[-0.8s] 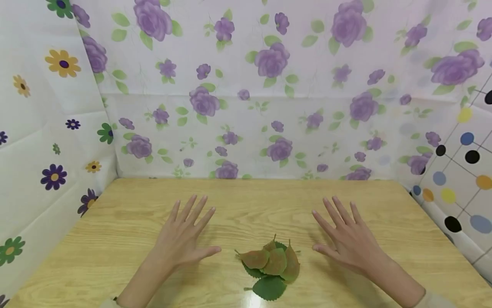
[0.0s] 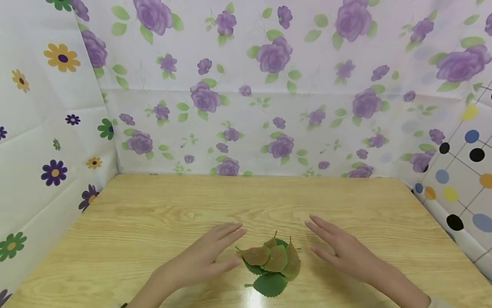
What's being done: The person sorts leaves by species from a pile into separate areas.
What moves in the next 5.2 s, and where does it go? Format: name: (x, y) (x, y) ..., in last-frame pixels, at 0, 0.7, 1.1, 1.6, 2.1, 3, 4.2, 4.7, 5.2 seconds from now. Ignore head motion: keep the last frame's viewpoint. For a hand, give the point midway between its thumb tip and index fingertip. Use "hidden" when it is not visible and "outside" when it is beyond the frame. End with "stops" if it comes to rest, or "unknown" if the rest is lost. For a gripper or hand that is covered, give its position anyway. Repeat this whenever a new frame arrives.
orange-brown leaf: (256, 255) (256, 255) (260, 254) (261, 256) (260, 253) (246, 240) (203, 195) (197, 197) (192, 199)
left hand: (242, 240) (257, 248) (258, 247) (257, 253) (256, 254) (243, 230) (200, 187) (192, 191) (188, 194)
right hand: (304, 232) (276, 261) (272, 267) (272, 270) (273, 271) (273, 269) (274, 269) (274, 267) (274, 265)

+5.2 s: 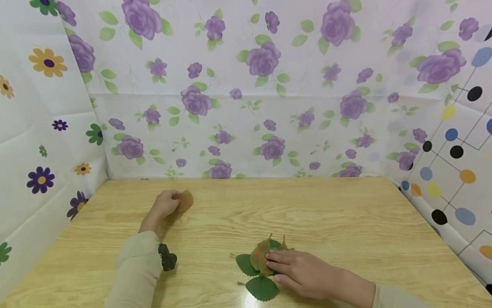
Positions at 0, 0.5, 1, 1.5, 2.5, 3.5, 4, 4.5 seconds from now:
orange-brown leaf: (264, 263) (264, 263) (265, 261) (266, 261) (267, 260) (265, 231) (242, 207) (231, 192)
right hand: (267, 266) (265, 263) (264, 255) (266, 253) (267, 248) (259, 218) (239, 199) (227, 185)

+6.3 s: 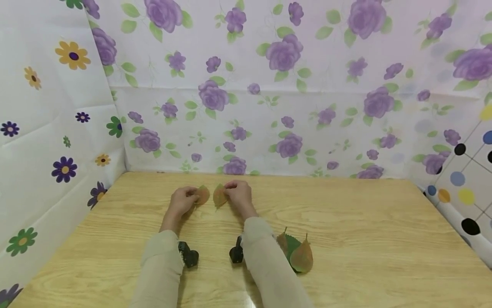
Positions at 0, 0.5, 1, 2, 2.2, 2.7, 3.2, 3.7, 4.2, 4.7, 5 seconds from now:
left hand: (196, 192) (197, 192) (196, 192) (197, 193) (197, 193) (196, 193) (197, 193) (191, 189) (186, 188) (247, 219) (269, 232)
right hand: (222, 189) (222, 189) (222, 189) (224, 163) (227, 156) (245, 183) (291, 237) (299, 261) (300, 267) stops

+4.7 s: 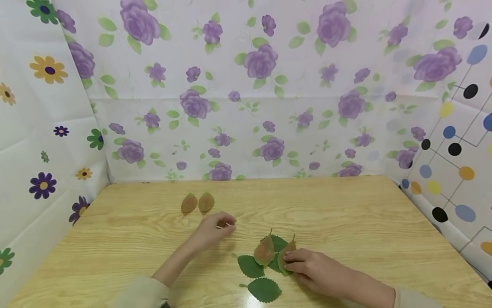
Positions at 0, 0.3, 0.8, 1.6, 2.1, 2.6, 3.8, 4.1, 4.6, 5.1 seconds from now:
orange-brown leaf: (264, 251) (264, 251) (266, 252) (264, 254) (252, 232) (245, 215) (235, 201) stops
left hand: (233, 223) (255, 234) (265, 244) (262, 244) (250, 220) (240, 208) (229, 194) stops

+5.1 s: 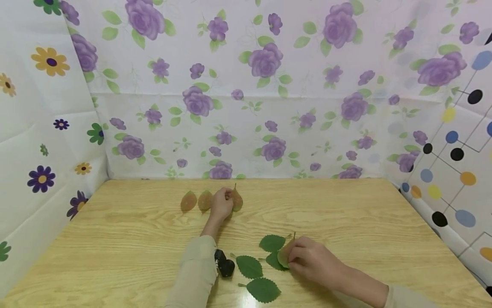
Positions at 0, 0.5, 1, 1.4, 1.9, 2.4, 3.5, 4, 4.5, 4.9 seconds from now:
orange-brown leaf: (286, 253) (289, 254) (288, 254) (291, 241) (272, 203) (258, 199) (252, 197) stops
right hand: (285, 261) (291, 245) (289, 245) (291, 230) (272, 194) (259, 188) (253, 190) (253, 190) (258, 187) (263, 179)

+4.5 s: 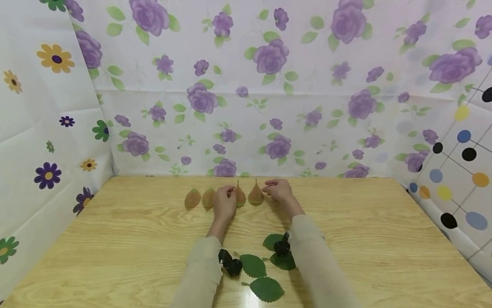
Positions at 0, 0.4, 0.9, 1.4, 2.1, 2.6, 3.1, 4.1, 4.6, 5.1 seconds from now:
green serrated leaf: (272, 241) (272, 241) (272, 241) (272, 241) (276, 243) (274, 243) (275, 243) (294, 214) (322, 195) (343, 199)
left hand: (232, 188) (233, 189) (234, 182) (264, 217) (270, 272) (275, 272) (277, 273) (280, 270) (280, 267) (278, 265)
right hand: (262, 185) (267, 177) (266, 197) (272, 226) (270, 237) (268, 240) (268, 239) (283, 210) (316, 188) (339, 193)

